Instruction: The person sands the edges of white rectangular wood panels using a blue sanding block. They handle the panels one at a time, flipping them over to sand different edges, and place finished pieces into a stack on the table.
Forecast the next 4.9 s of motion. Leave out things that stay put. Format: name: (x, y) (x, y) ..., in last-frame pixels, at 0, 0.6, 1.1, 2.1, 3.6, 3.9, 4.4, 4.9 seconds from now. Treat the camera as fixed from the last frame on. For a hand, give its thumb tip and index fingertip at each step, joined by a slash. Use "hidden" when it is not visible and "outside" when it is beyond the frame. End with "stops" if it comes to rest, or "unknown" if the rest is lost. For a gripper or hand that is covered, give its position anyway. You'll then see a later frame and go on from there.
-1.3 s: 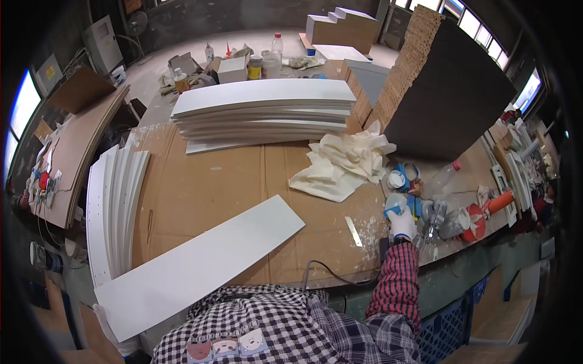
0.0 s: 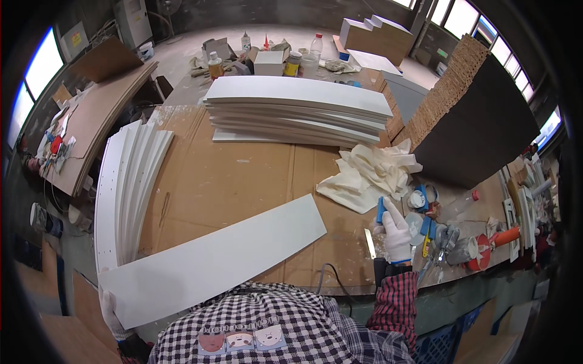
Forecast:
white rectangular wood panel: (219, 260) (215, 259) (216, 260) (218, 262) (217, 261) (217, 265) (218, 274) (206, 272)
blue sanding block: (380, 210) (362, 203) (335, 193) (395, 199) (424, 228) (424, 228) (424, 228) hidden
crumpled cream cloth: (371, 175) (371, 175) (371, 175) (371, 175) (372, 172) (378, 168) (392, 163) (389, 165)
left hand: (104, 293)/(105, 271) (102, 301)/(99, 274) (103, 304)/(97, 278) (104, 306)/(99, 280) (108, 304)/(105, 279) (111, 309)/(107, 284) (113, 316)/(107, 292) (118, 300)/(115, 277)
right hand: (384, 213)/(389, 198) (358, 206)/(354, 205) (330, 195)/(326, 192) (391, 201)/(392, 203) (344, 193)/(364, 157) (362, 173)/(367, 160) (388, 167)/(391, 155) (382, 175)/(389, 167)

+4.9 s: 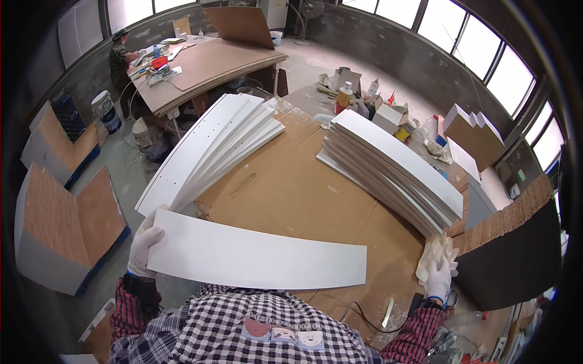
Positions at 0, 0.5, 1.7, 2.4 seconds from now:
white rectangular wood panel: (258, 258) (233, 234) (187, 178) (196, 164)
left hand: (159, 228)/(166, 208) (136, 219)/(147, 201) (129, 248)/(126, 238) (147, 221)/(149, 214)
right hand: (429, 263)/(436, 260) (378, 240)/(369, 244) (278, 102)/(276, 106) (247, 110)/(253, 119)

